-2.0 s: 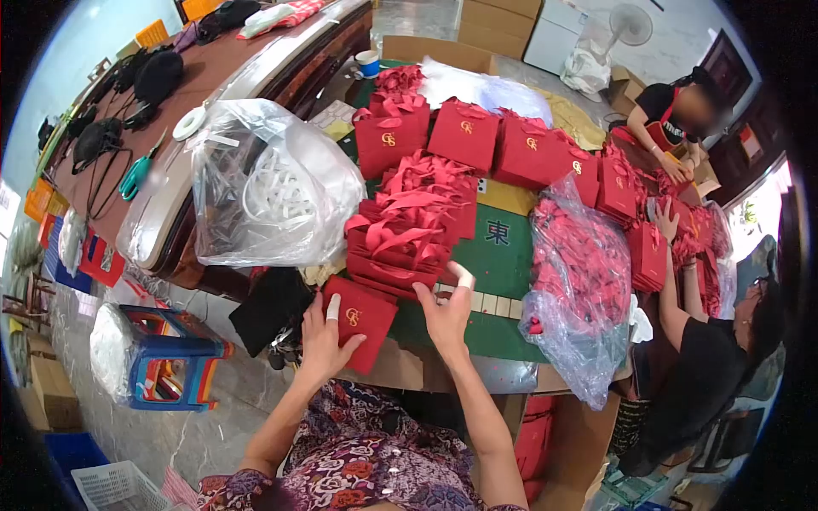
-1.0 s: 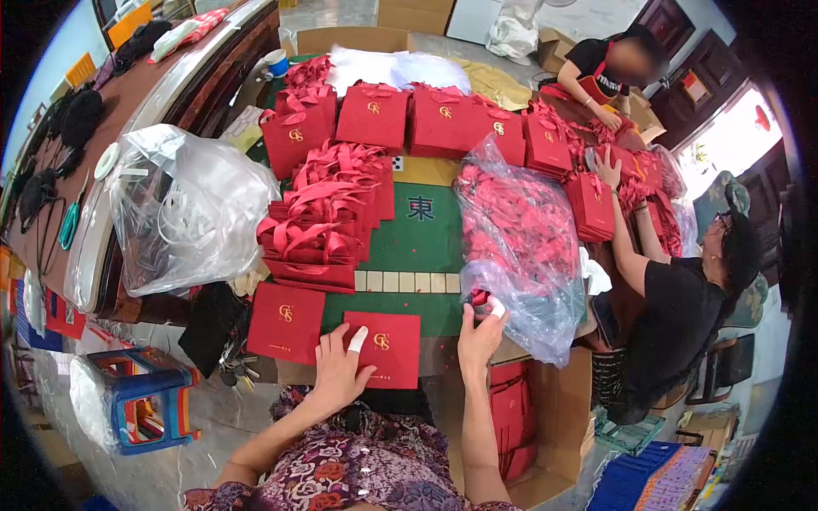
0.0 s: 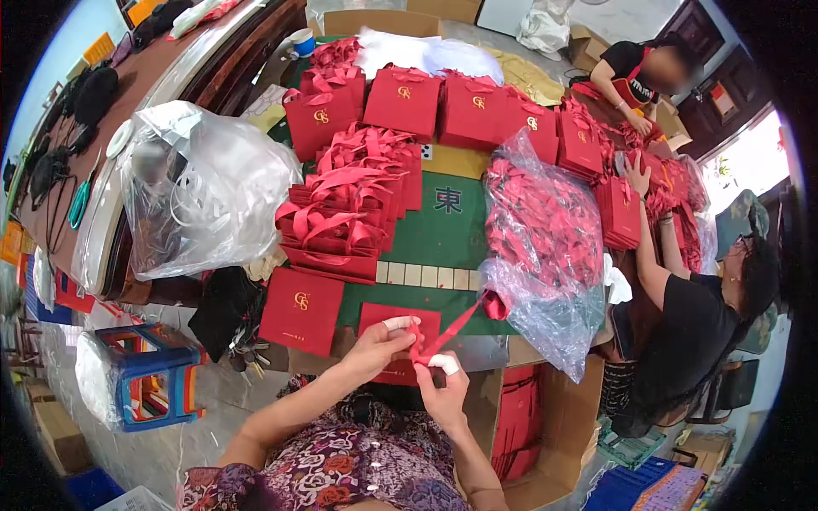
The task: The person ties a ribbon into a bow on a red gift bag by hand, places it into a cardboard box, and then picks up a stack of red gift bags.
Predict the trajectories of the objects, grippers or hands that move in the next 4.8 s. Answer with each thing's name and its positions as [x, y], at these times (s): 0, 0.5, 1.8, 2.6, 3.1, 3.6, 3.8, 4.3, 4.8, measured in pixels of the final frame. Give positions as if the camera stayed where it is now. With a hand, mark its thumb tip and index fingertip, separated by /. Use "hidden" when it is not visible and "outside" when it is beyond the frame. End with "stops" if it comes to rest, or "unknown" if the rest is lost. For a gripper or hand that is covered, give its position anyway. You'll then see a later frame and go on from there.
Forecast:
red ribbon: [441, 339] [450, 329] [464, 323] [434, 348] [432, 358] [439, 320] [439, 322] [419, 317] [418, 317]
left hand: [410, 333]/[418, 323] [419, 351]/[420, 340] [409, 338]/[420, 323] [417, 339]/[419, 329] [414, 345]/[420, 339] [405, 326]/[403, 314] [410, 328]/[407, 317] [401, 322]/[407, 314] [395, 346]/[399, 342]
right hand: [415, 366]/[426, 360] [430, 346]/[434, 339] [422, 332]/[430, 332] [431, 324]/[434, 322] [423, 328]/[428, 325] [475, 309]/[473, 319] [469, 309]/[475, 320] [416, 340]/[419, 333] [405, 341]/[409, 327]

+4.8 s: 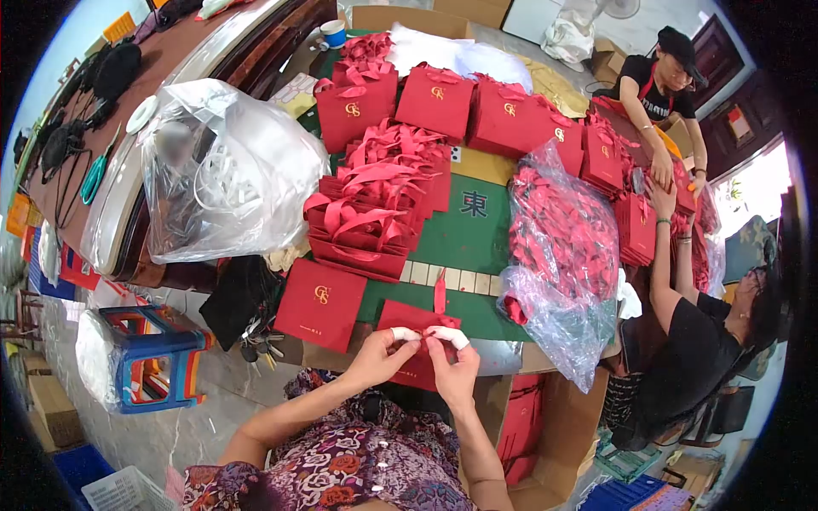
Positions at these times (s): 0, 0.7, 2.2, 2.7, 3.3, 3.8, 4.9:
red gift bag with gold logo: [415, 345] [410, 350] [418, 368] [427, 355] [430, 354] [427, 363] [421, 367]
red ribbon: [441, 318] [439, 320] [439, 326] [447, 319] [449, 319] [446, 318] [420, 323]
left hand: [415, 346]/[419, 343] [395, 328]/[398, 312] [402, 332]/[405, 331] [405, 339]/[410, 327] [403, 343]/[410, 330] [408, 350]/[417, 341] [416, 319]/[409, 307]
right hand: [427, 342]/[432, 328] [414, 335]/[418, 329] [422, 344]/[424, 338] [417, 340]/[424, 338] [416, 339]/[425, 334] [427, 336]/[434, 336] [429, 304]/[435, 299]

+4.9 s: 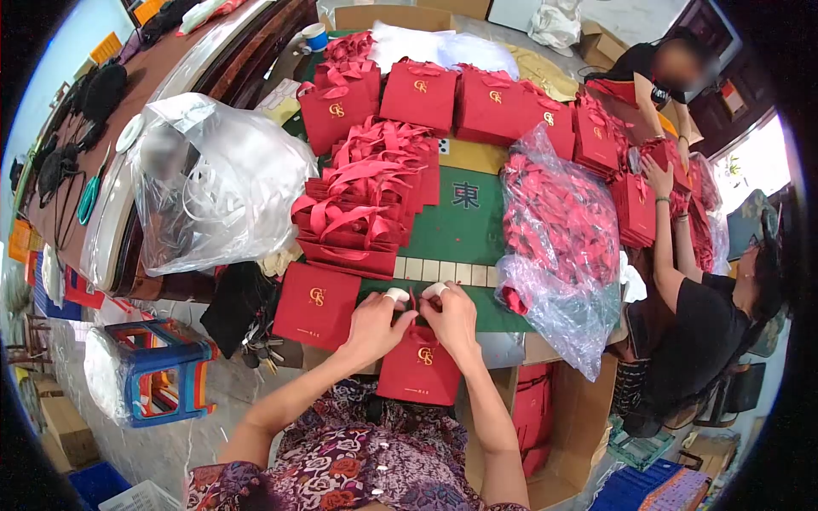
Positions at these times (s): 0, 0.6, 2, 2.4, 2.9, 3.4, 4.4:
red gift bag with gold logo: [421, 364] [419, 364] [416, 366] [411, 344] stops
red ribbon: [417, 319] [434, 336] [428, 303] [417, 289] [412, 287] stops
red ribbon: hidden hidden hidden hidden [508, 307] [422, 337] [423, 383]
left hand: [412, 315]/[404, 304] [421, 309]/[413, 305] [422, 386]/[422, 334] [418, 371]/[428, 343] [424, 365]/[431, 341] [422, 329]/[431, 324] [418, 333]/[416, 313]
right hand: [424, 299]/[430, 294] [430, 298]/[425, 291] [418, 329]/[432, 306] [483, 319]/[493, 307] [492, 326]/[501, 317] [412, 383]/[413, 374] [452, 338]/[455, 327]

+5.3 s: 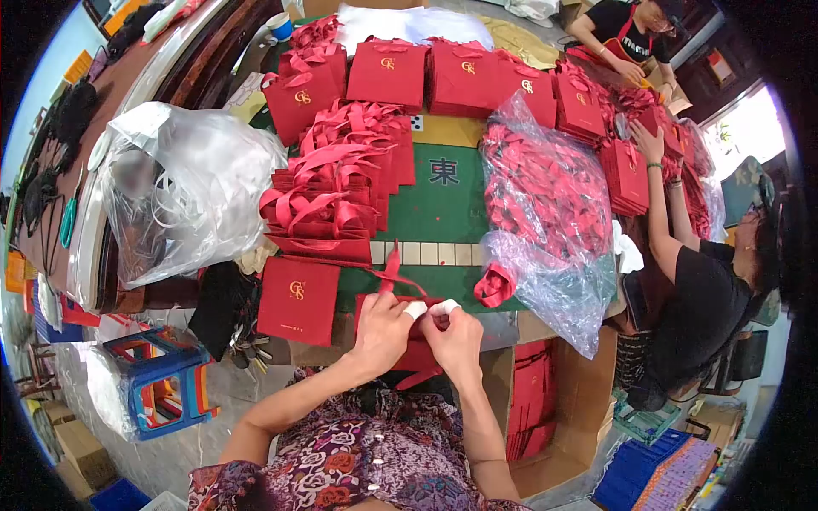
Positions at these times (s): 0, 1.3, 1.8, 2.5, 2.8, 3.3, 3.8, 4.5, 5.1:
red ribbon: [391, 275] [402, 264] [401, 247] [393, 253] [392, 252] [392, 252] [393, 250] [389, 267] [386, 270]
red ribbon: [417, 374] [448, 352] [431, 320] [417, 315] [415, 304] [416, 290] [420, 282] [424, 286] [420, 280]
left hand: [411, 320]/[421, 307] [417, 323]/[419, 316] [415, 305]/[412, 288] [403, 314]/[402, 299] [378, 338]/[385, 332] [382, 329]/[385, 324] [367, 310]/[369, 284] [371, 310]/[375, 303] [374, 310]/[377, 305]
right hand: [427, 315]/[433, 313] [421, 310]/[423, 306] [447, 340]/[445, 331] [421, 359]/[428, 357] [403, 349]/[412, 346] [390, 339]/[402, 326] [400, 316]/[396, 308] [393, 321]/[396, 316] [398, 324]/[401, 319]

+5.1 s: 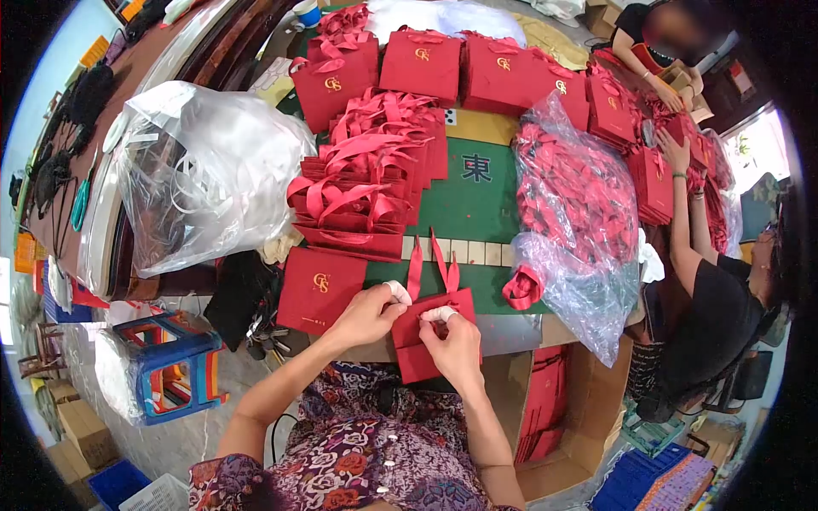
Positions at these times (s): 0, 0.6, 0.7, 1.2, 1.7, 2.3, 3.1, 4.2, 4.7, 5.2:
red ribbon: [450, 278] [450, 278] [451, 277] [450, 279] [446, 274] [454, 280] [459, 283] [434, 338] [453, 332] [450, 337]
left hand: [400, 307]/[404, 302] [406, 317]/[406, 303] [406, 317]/[407, 304] [406, 319]/[404, 305] [400, 312]/[403, 303] [405, 314]/[410, 306] [410, 322]/[414, 306] [412, 315]/[412, 303] [431, 304]/[429, 282] [441, 288]/[440, 273]
right hand: [425, 323]/[428, 317] [421, 319]/[426, 313] [420, 319]/[427, 313] [419, 320]/[424, 317] [424, 322]/[427, 314] [419, 323]/[424, 318] [433, 311]/[435, 306] [431, 284]/[430, 283] [479, 284]/[489, 294] [466, 282]/[466, 271]

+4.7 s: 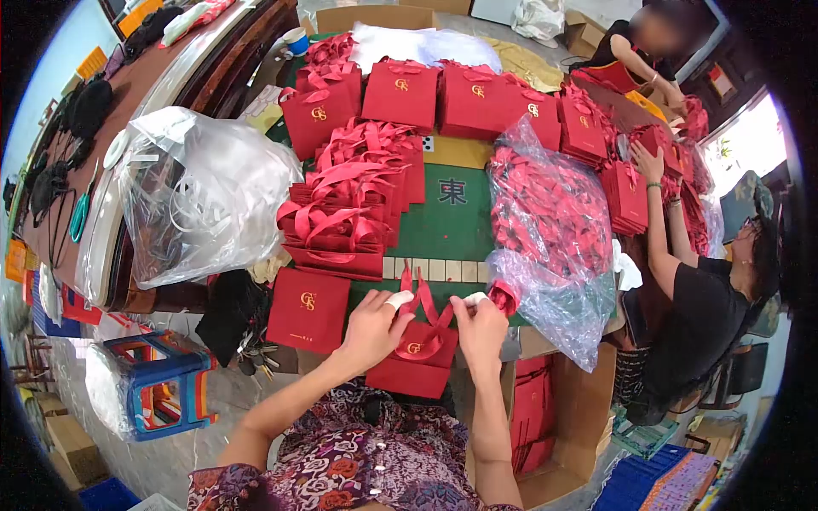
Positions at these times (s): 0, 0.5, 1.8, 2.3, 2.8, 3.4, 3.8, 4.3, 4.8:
red gift bag with gold logo: [413, 358] [412, 358] [406, 359] [382, 293] [349, 271] [336, 274] stops
red gift bag with gold logo: [308, 309] [308, 309] [308, 309] [308, 309] [320, 334] [323, 342] [333, 347] [407, 342] [407, 341]
red ribbon: [406, 280] [407, 274] [402, 296] [372, 252] hidden hidden hidden hidden hidden
red ribbon: [431, 342] [429, 347] [426, 323] [404, 264] [354, 243] [340, 241] stops
left hand: [410, 318]/[408, 298] [420, 304]/[419, 290] [390, 352]/[383, 314] [306, 293]/[298, 275] [321, 311]/[298, 280] [328, 322]/[319, 301] [344, 326]/[331, 305] [399, 341]/[397, 313] [369, 349]/[368, 328]
right hand: [455, 299]/[466, 308] [443, 297]/[443, 287] [458, 269]/[464, 257] [406, 301]/[411, 287] [374, 275]/[384, 261] [364, 275]/[388, 257] [363, 333]/[377, 321] [445, 336]/[453, 327] [483, 317]/[489, 310]

